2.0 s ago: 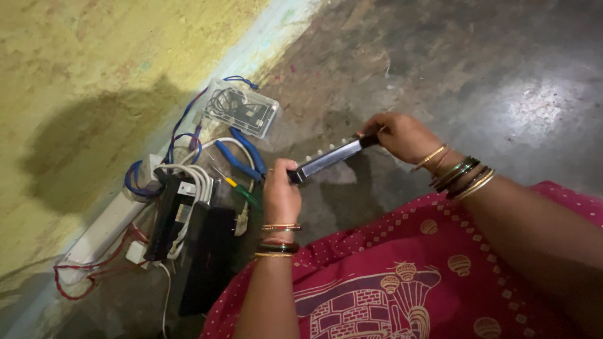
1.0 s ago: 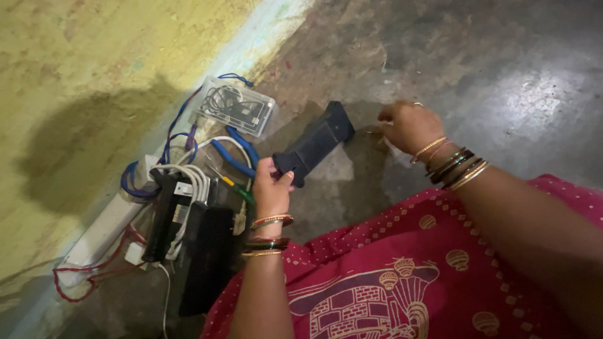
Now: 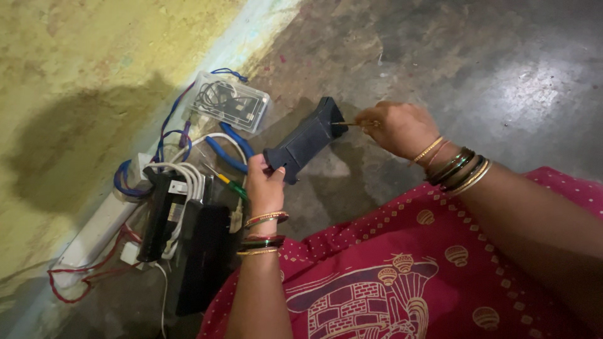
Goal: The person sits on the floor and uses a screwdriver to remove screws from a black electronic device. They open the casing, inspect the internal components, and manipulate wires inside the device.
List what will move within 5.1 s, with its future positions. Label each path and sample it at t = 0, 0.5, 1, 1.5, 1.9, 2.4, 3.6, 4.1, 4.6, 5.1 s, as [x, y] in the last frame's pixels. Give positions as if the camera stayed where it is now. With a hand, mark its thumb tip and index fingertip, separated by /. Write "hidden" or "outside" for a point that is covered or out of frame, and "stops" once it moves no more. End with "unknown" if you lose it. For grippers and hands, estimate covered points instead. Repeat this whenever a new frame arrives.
glossy black casing half: hidden hidden hidden hidden hidden hidden [326, 160] [323, 159] [314, 157] [311, 150]
yellow-handled screwdriver: [366, 123] [362, 124] [361, 124] [354, 123] [353, 124] [356, 125] [382, 105] [374, 128] [364, 155] [364, 155]
short red wire: hidden hidden hidden hidden hidden hidden [347, 141] [342, 136] [337, 131] [332, 126]
right hand: [362, 131]/[359, 123] [360, 131]/[356, 122] [360, 130]/[357, 121] [360, 121]/[358, 120] [356, 127]/[363, 125] [356, 128]/[365, 124] [386, 121]/[388, 114] [360, 155]/[357, 140] [351, 142]/[347, 132] [355, 122]/[351, 120]

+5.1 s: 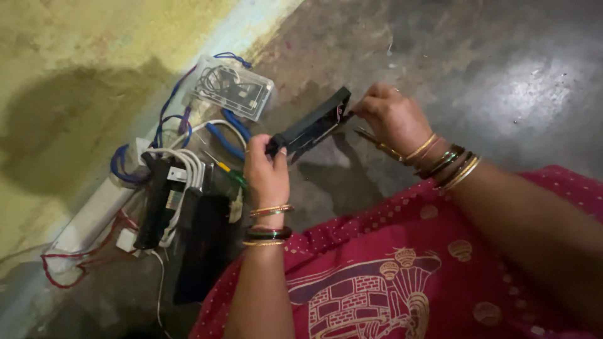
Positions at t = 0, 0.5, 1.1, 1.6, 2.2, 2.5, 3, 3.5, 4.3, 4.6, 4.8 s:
black casing half with battery: [309, 121] [319, 123] [287, 122] [269, 120] [267, 113] [261, 110] [295, 132] [300, 131] [231, 125] [281, 136] [315, 147]
glossy black casing half: [316, 138] [335, 124] [300, 129] [282, 128] [281, 121] [290, 119] [335, 134] [349, 116] [332, 152] [348, 170] [348, 170]
short red wire: [338, 114] [338, 105] hidden hidden hidden hidden hidden hidden [225, 86] [290, 93] [336, 109]
left hand: [284, 147]/[270, 137] [307, 148]/[292, 126] [273, 146]/[251, 130] [257, 142]/[231, 127] [253, 138]/[228, 126] [248, 142]/[227, 135] [271, 154]/[265, 146] [280, 149]/[254, 139] [222, 157]/[256, 127] [255, 167]/[301, 143] [286, 178]/[327, 159]
right hand: [361, 112]/[357, 109] [367, 103]/[367, 92] [397, 133]/[402, 128] [377, 157]/[376, 149] [321, 171]/[316, 161] [406, 90]/[410, 86] [350, 119]/[342, 121] [370, 99]/[363, 101] [364, 125]/[365, 119] [363, 111]/[360, 94] [355, 119]/[353, 105]

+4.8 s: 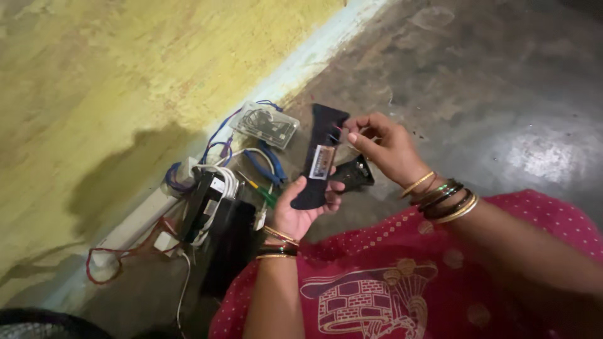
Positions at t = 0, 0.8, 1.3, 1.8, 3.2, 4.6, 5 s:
black casing half with battery: [321, 157] [337, 185] [320, 186] [324, 185] [316, 190] [317, 198] [320, 197]
short red wire: [338, 131] hidden hidden [337, 178] [331, 180] [341, 178] [332, 184]
left hand: [298, 177]/[330, 170] [334, 176]/[349, 163] [311, 163]/[332, 173] [317, 170]/[334, 181] [310, 169]/[328, 183] [307, 171]/[332, 183] [310, 171]/[335, 187]
right hand: [352, 137]/[351, 129] [363, 168]/[361, 166] [345, 169]/[341, 154] [350, 173]/[346, 167] [351, 176]/[349, 168] [349, 168]/[343, 165] [340, 185]/[338, 177]

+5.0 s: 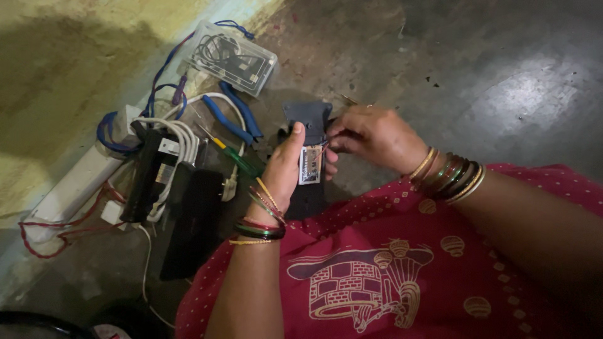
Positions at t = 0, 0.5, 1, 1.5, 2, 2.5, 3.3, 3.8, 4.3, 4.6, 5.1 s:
black casing half with battery: [309, 160] [315, 156] [313, 158] [293, 148] [295, 131] [238, 122] [271, 135] [305, 180] stops
left hand: [296, 125]/[327, 145] [311, 130]/[329, 149] [309, 132]/[325, 149] [316, 142]/[311, 133] [312, 144]/[303, 138] [274, 131]/[266, 127] [291, 129]/[292, 132] [309, 142]/[295, 123] [317, 142]/[314, 129] [325, 150]/[316, 134] [342, 169]/[341, 165]
right hand: [336, 145]/[333, 133] [329, 148]/[339, 136] [332, 141]/[336, 131] [333, 141]/[332, 135] [326, 158]/[323, 150] [333, 163]/[328, 164] [333, 141]/[331, 142] [335, 136]/[331, 142] [325, 150]/[323, 150] [332, 145]/[327, 132] [367, 117]/[358, 110]

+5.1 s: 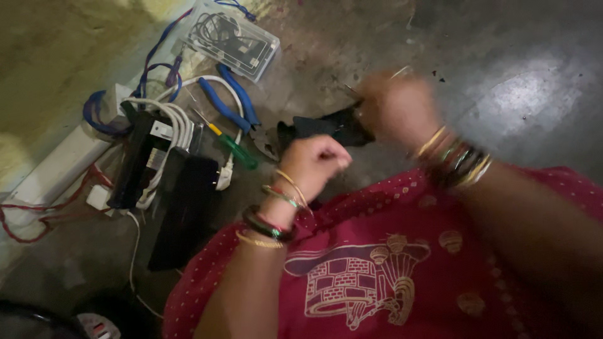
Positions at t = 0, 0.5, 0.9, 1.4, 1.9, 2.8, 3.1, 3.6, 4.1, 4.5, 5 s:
black casing half with battery: [309, 132] [309, 132] [309, 132] [312, 163] [326, 133] [316, 118] [318, 128] [317, 134] [329, 143] [325, 144] [320, 137]
short red wire: [333, 141] [333, 148] [331, 136] [345, 113] [348, 104] hidden hidden hidden hidden [337, 129] [329, 123]
left hand: [345, 159]/[344, 156] [327, 138]/[325, 134] [319, 132]/[321, 131] [314, 161]/[287, 141] [322, 145]/[306, 132] [315, 128]/[306, 121] [314, 126]/[306, 117] [315, 125]/[309, 117] [329, 137]/[325, 129] [325, 135]/[319, 128] [316, 128]/[308, 123]
right hand: [373, 107]/[364, 99] [342, 124]/[339, 127] [337, 144]/[337, 143] [355, 121]/[349, 117] [357, 109]/[352, 106] [384, 101]/[382, 90] [367, 110]/[362, 104] [358, 110]/[362, 104] [359, 121]/[358, 115] [349, 137]/[349, 123] [360, 106]/[358, 85]

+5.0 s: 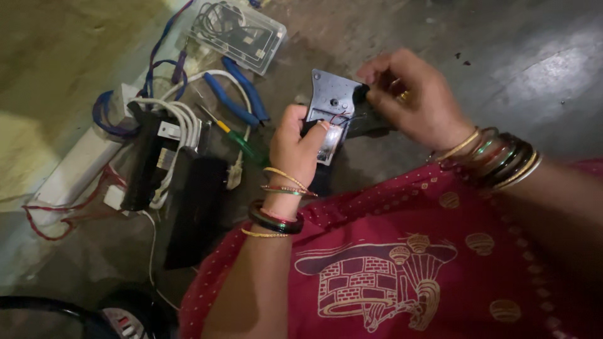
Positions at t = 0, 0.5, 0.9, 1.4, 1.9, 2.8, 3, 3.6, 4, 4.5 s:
black casing half with battery: [329, 132] [330, 143] [333, 142] [333, 140] [332, 138] [337, 143] [337, 143] [337, 148] [342, 140] [341, 142]
short red wire: [337, 117] [344, 120] [343, 117] [343, 107] [341, 109] hidden hidden [358, 124] [357, 120] [354, 116]
left hand: [324, 123]/[316, 117] [330, 129]/[323, 126] [332, 131]/[326, 126] [333, 128]/[327, 123] [334, 128]/[326, 124] [339, 132]/[331, 127] [339, 132]/[332, 127] [338, 135]/[333, 129] [340, 138]/[334, 128] [343, 140]/[338, 130]
right hand: [370, 99]/[368, 76] [359, 125]/[354, 116] [363, 117]/[356, 108] [358, 116]/[357, 92] [358, 111]/[356, 100] [366, 116]/[362, 105] [368, 114]/[365, 104] [371, 120]/[366, 110] [373, 98]/[369, 85] [362, 113]/[356, 105]

